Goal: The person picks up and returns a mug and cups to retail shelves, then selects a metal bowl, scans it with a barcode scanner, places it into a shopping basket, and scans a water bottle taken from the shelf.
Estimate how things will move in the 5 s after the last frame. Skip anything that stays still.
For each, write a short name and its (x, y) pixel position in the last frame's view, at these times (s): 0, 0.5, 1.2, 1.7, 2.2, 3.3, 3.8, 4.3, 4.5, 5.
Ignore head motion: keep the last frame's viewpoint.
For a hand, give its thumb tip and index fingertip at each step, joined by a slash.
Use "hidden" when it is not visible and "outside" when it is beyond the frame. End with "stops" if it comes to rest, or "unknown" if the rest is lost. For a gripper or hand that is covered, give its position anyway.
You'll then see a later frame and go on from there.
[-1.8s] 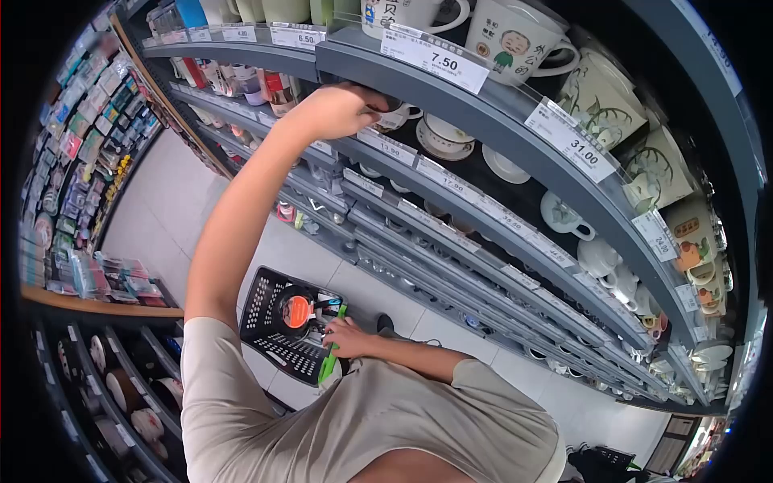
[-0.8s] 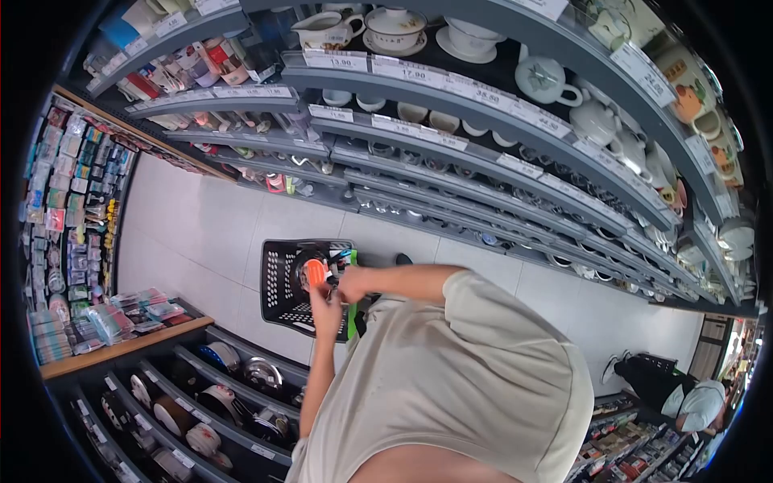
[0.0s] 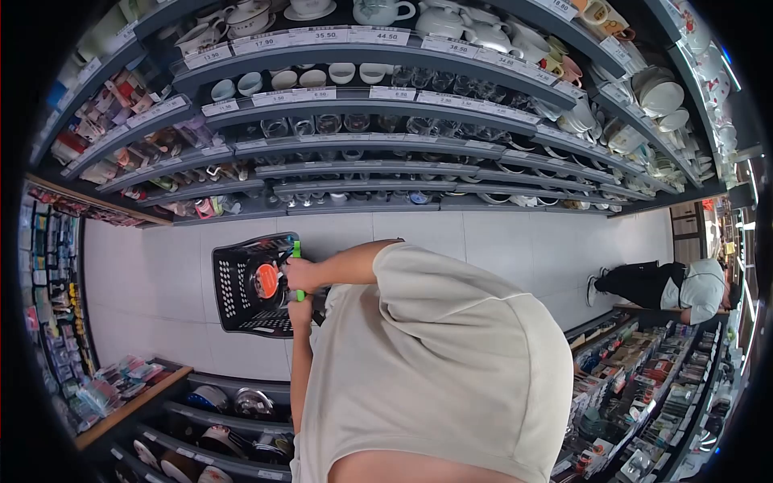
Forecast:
black shopping basket with green handle: (256, 285) (284, 276) (332, 273) (395, 271) (416, 280) (447, 267) (452, 262) (460, 250) (460, 248) (450, 247)
left hand: (310, 294)/(308, 302) (330, 289)/(328, 296) (374, 288)/(368, 295) (434, 283)/(423, 290) (464, 282)/(453, 290) (481, 268)/(470, 276) (481, 259)/(473, 271) (481, 259)/(475, 267) (481, 257)/(475, 267) (473, 261)/(466, 269)
right hand: (308, 289)/(302, 285) (333, 283)/(317, 279) (378, 274)/(376, 273) (435, 274)/(433, 272) (461, 274)/(458, 273) (497, 257)/(481, 259) (497, 254)/(479, 256) (498, 249)/(481, 254) (497, 248)/(480, 254) (485, 254)/(469, 257)

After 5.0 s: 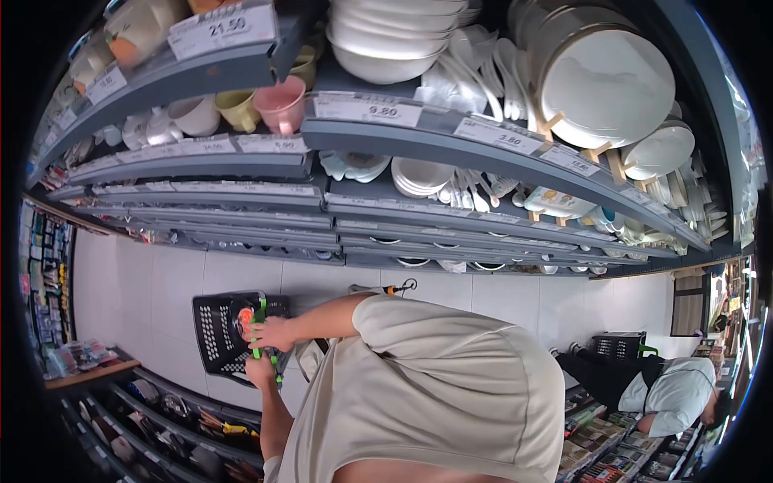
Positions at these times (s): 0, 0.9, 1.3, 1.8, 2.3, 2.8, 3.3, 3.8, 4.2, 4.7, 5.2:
black shopping basket with green handle: (234, 333) (193, 342) (185, 344) (181, 339) (181, 341) (181, 342) (176, 346) (177, 347) (171, 349) (180, 346) (179, 347)
left hand: (264, 352)/(260, 356) (221, 342)/(221, 350) (220, 337)/(225, 348) (211, 326)/(216, 336) (210, 325)/(217, 332) (213, 333)/(220, 339) (203, 334)/(207, 339) (207, 336)/(212, 342) (205, 335)/(210, 340) (212, 336)/(217, 342) (212, 337)/(217, 343)
right hand: (282, 348)/(253, 348) (236, 343)/(208, 339) (226, 343)/(204, 337) (212, 336)/(199, 328) (210, 337)/(200, 328) (213, 343)/(199, 334) (206, 341)/(191, 335) (206, 344)/(192, 336) (190, 338)/(181, 333) (87, 280)/(87, 273) (121, 14)/(149, 2)

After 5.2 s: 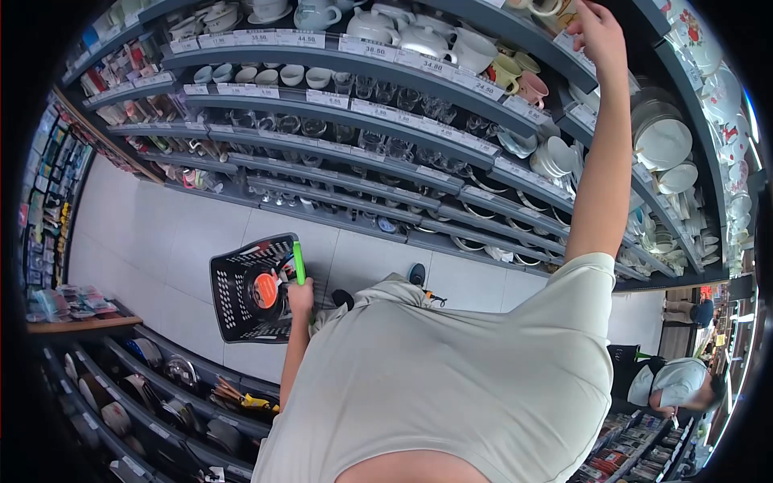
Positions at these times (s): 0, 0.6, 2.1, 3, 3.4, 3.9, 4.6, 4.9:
black shopping basket with green handle: (255, 290) (255, 287) (267, 285) (269, 282) (279, 276) stops
cream capybara mug with mirrored lid: (531, 4) outside outside (566, 13) (467, 165) (413, 227) (430, 181) (433, 178)
left hand: (309, 280)/(309, 288) (310, 278)/(311, 289) (308, 279)/(310, 289) (307, 281)/(294, 282) (416, 202)/(396, 121) (386, 216)/(421, 201) (415, 155)/(429, 161) (422, 152)/(436, 158)
right hand: (582, 4)/(576, 7) outside/(554, 2) outside/(609, 16) (628, 30)/(637, 59) (549, 151)/(562, 188) (476, 225)/(457, 247) (468, 183)/(454, 168) (471, 183)/(450, 170)

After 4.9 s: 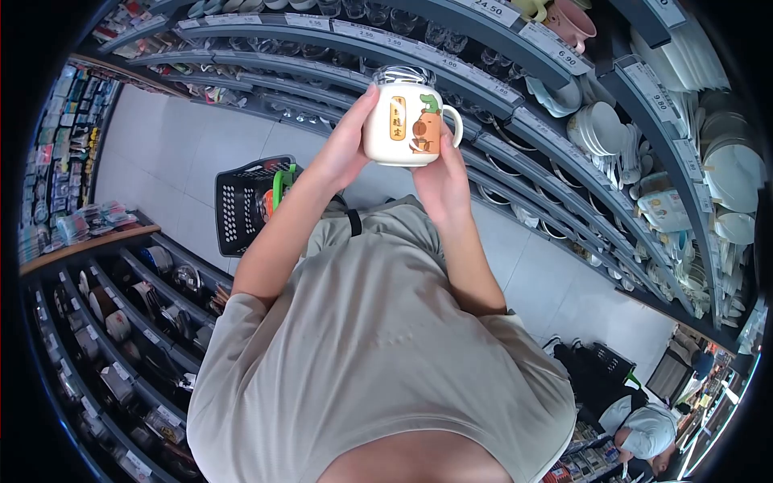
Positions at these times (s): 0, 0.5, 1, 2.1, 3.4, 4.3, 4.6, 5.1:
cream capybara mug with mirrored lid: (403, 120) (402, 121) (401, 127) (397, 122) (403, 133) (385, 169) (377, 155) (380, 174)
left hand: (371, 86)/(403, 94) (362, 90)/(401, 97) (361, 92)/(402, 101) (366, 104)/(385, 100) (407, 160)/(375, 107) (350, 188)/(380, 129) (371, 126)/(377, 105) (394, 145)/(403, 132)
right hand: (447, 134)/(429, 112) (440, 148)/(437, 116) (446, 145)/(439, 116) (440, 135)/(444, 111) (407, 162)/(444, 114) (431, 143)/(427, 163) (428, 138)/(434, 165) (411, 149)/(414, 177)

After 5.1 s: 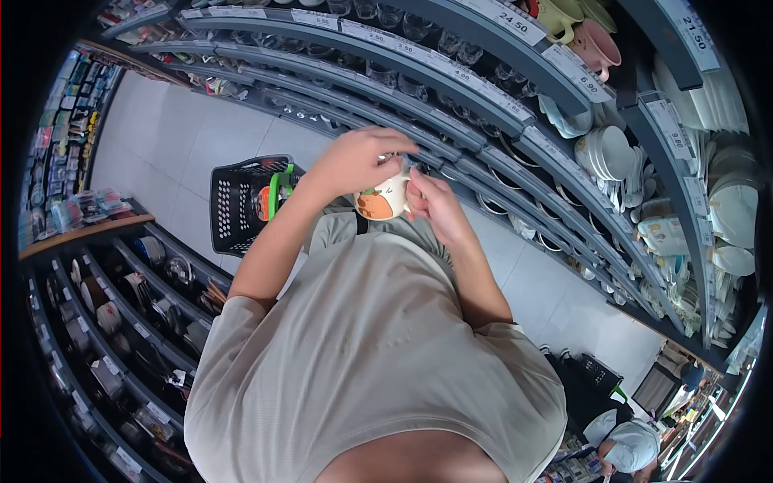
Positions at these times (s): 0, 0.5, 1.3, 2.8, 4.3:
cream capybara mug with mirrored lid: (382, 191) (380, 200) (380, 155) hidden hidden
left hand: (399, 162)/(408, 148) (393, 156)/(407, 162) (360, 147)/(391, 95) unknown
right hand: (416, 167)/(417, 196) (426, 176)/(431, 204) (440, 130)/(443, 177) unknown

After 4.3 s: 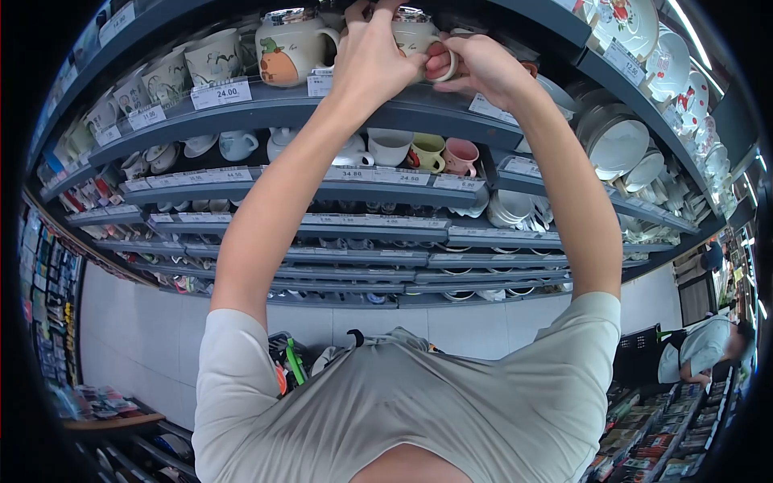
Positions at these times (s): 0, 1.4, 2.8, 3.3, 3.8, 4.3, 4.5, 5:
black shopping basket with green handle: (285, 362) (285, 362) (257, 378) (249, 379) (261, 385) (285, 387) (291, 385) (274, 383)
left hand: (425, 49)/outside (444, 96)/(447, 28) (300, 379)/(299, 386) (303, 372)/(304, 374) (310, 372)/(310, 380) (318, 385)/(310, 388) (320, 388)/(317, 390) (326, 386)/(327, 389)
right hand: (443, 40)/(429, 54) (429, 53)/(437, 50) (524, 122)/(545, 109) (524, 120)/(537, 102) (534, 185)/(563, 158) (349, 388)/(339, 392) (336, 395)/(322, 396) (324, 387)/(315, 382)

